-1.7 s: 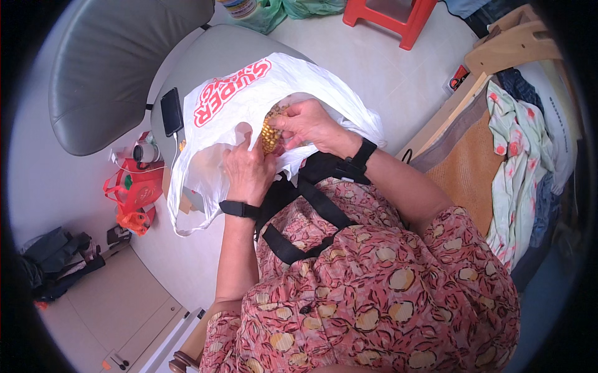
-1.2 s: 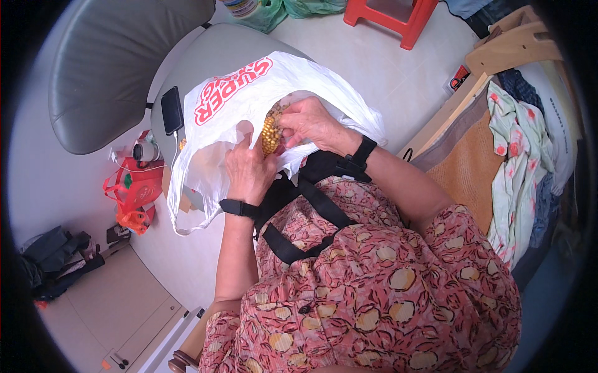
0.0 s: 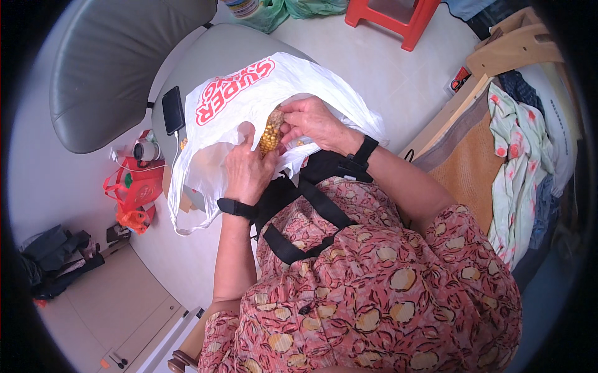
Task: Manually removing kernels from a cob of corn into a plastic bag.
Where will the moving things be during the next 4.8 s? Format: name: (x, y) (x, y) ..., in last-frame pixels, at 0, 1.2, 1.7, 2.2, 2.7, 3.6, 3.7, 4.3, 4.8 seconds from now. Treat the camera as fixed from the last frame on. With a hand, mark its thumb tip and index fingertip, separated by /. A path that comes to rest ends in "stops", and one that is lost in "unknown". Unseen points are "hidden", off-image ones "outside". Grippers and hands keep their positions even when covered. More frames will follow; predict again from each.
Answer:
left hand: (273, 151)/(257, 133) (278, 152)/(265, 135) (279, 150)/(253, 130) (280, 149)/(264, 132) (279, 149)/(266, 135) (279, 150)/(268, 137) (279, 149)/(268, 137) (279, 147)/(271, 134) (276, 146)/(262, 133)

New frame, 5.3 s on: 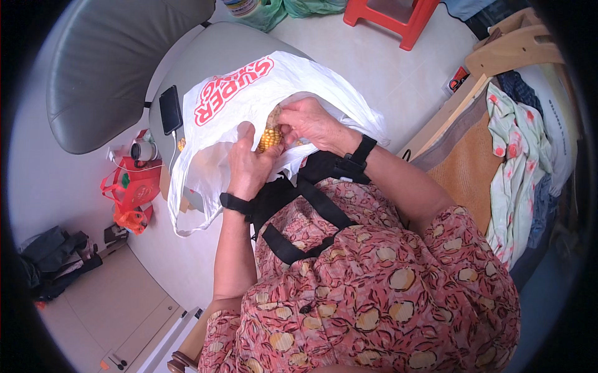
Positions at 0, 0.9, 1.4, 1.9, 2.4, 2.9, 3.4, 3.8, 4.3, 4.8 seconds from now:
partly shelled yellow corn cob: (270, 137) (266, 139) (266, 139) (265, 149) (267, 138) (258, 135) (249, 133) (289, 119) (287, 125) (291, 131)
left hand: (279, 146)/(258, 131) (275, 143)/(265, 132) (276, 144)/(269, 132) (267, 140)/(262, 130) (261, 145)/(252, 125) (261, 160)/(257, 130) (257, 137)/(253, 120) (230, 196)/(223, 172) outside unknown
right hand: (273, 119)/(271, 122) (270, 121)/(268, 124) (269, 124)/(268, 127) (269, 121)/(268, 127) (278, 110)/(273, 119) (242, 81)/(246, 85) (254, 117)/(260, 108) (279, 110)/(277, 113) (277, 118)/(277, 122) (284, 126)/(281, 129)

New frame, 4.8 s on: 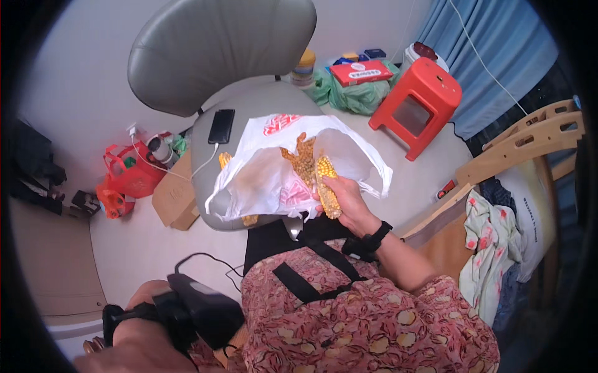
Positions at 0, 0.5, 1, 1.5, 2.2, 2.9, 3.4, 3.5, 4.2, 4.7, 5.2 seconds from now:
partly shelled yellow corn cob: (327, 186) (349, 153) (320, 179) (304, 171) (301, 186) stops
right hand: (325, 179)/(318, 182) (347, 145)/(342, 142) (327, 185)/(326, 171) (307, 175)/(308, 174) (313, 161)/(308, 174) (308, 162)/(309, 177) (310, 165)/(311, 176) (310, 166)/(310, 177) (307, 164)/(305, 173) (310, 169)/(308, 178) (311, 170)/(310, 179)

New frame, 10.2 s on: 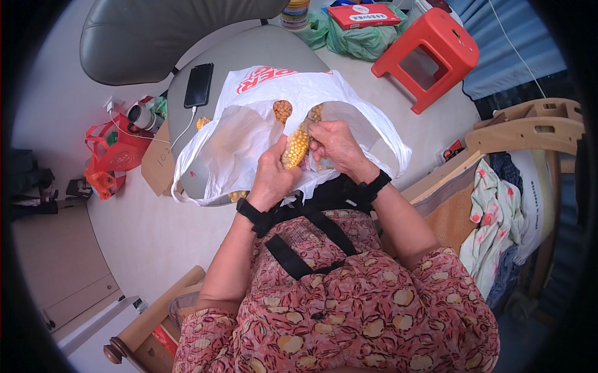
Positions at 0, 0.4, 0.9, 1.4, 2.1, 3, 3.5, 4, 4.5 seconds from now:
left hand: (299, 166)/(300, 141) (297, 166)/(296, 141) (302, 162)/(299, 137) (296, 168)/(292, 130) (296, 165)/(293, 141) (299, 163)/(299, 146) (300, 161)/(299, 141) (300, 164)/(302, 143) (299, 163)/(300, 138)

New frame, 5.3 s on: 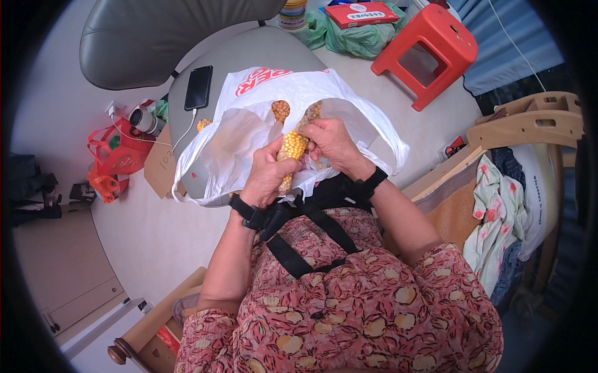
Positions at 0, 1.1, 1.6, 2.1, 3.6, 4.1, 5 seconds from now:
left hand: (300, 163)/(303, 140) (298, 160)/(300, 137) (290, 151)/(294, 143) (297, 158)/(301, 148) (288, 143)/(299, 144) (300, 152)/(303, 143) (296, 153)/(300, 148)
right hand: (302, 128)/(303, 139) (303, 127)/(300, 136) (307, 103)/(296, 108) (299, 122)/(301, 137) (307, 117)/(301, 126) (305, 120)/(301, 129) (305, 125)/(303, 136)

